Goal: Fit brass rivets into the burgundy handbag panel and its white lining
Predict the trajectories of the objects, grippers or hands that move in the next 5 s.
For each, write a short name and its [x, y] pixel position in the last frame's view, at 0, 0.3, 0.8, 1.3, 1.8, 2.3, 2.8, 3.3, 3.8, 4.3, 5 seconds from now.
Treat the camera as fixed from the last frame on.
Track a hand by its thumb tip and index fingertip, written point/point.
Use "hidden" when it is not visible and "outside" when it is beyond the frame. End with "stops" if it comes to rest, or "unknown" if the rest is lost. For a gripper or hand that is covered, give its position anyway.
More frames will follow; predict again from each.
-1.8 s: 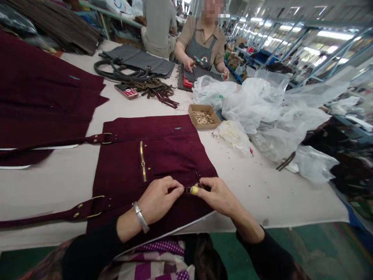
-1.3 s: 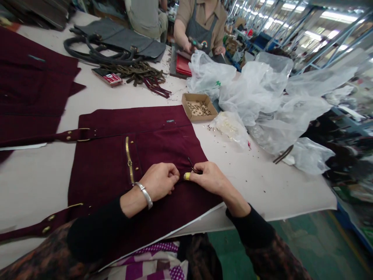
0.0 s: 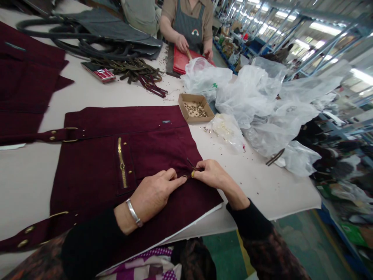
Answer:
small burgundy strap with brass buckle: [193, 166] [193, 164] [169, 146] [161, 124] [163, 125] [162, 124] [164, 124] [164, 124] [170, 124] stops
left hand: [172, 185]/[187, 179] [173, 184]/[189, 177] [163, 144]/[165, 149] [153, 124]/[155, 125] [156, 124]/[157, 126] [154, 124]/[156, 123] [156, 124]/[157, 124] [155, 122]/[162, 123] [156, 125]/[168, 126] [159, 125]/[170, 126] [154, 124]/[169, 126]
right hand: [194, 173]/[196, 177] [194, 172]/[196, 172] [173, 151]/[174, 155] [165, 124]/[170, 128] [167, 125]/[173, 128] [167, 124]/[172, 127] [168, 124]/[174, 126] [172, 125]/[175, 127] [175, 125]/[176, 127] [177, 123]/[178, 123] [186, 107]/[186, 112]

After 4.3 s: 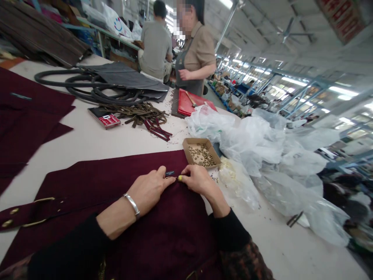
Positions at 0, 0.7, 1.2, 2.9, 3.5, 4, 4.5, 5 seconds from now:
left hand: [164, 182]/[176, 180] [158, 182]/[175, 180] [160, 183]/[175, 180] outside outside outside unknown
right hand: [184, 176]/[185, 176] [193, 154]/[192, 158] [190, 162]/[194, 168] unknown

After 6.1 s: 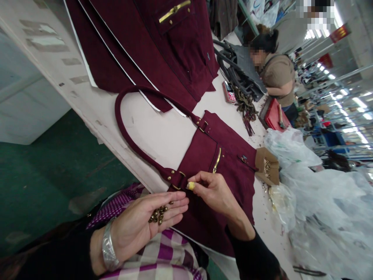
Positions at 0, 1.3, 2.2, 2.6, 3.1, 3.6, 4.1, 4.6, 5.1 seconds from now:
handful of brass rivets: [158, 215] [156, 215] [158, 212] [159, 219] [165, 221] [180, 193] [188, 154] stops
left hand: [174, 196]/[184, 195] [174, 197]/[184, 196] [171, 194]/[184, 196] [170, 197]/[183, 196] [176, 199]/[191, 198] [191, 175]/[202, 174] [199, 145]/[204, 143] stops
right hand: [191, 184]/[188, 186] [187, 191]/[185, 190] [188, 188]/[191, 186] [175, 223]/[166, 210] [185, 226]/[176, 217] [192, 195]/[185, 193] [215, 132]/[213, 132] [210, 128]/[209, 131] [210, 128]/[211, 129]

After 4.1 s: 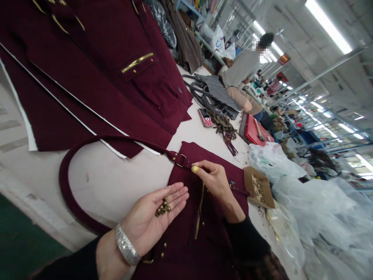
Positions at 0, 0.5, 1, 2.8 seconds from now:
left hand: [175, 192]/[182, 185] [175, 189]/[181, 185] [175, 190]/[182, 185] [166, 187]/[177, 181]
right hand: [194, 170]/[191, 169] [189, 163]/[189, 164] [189, 162]/[191, 163] [198, 167]/[198, 163]

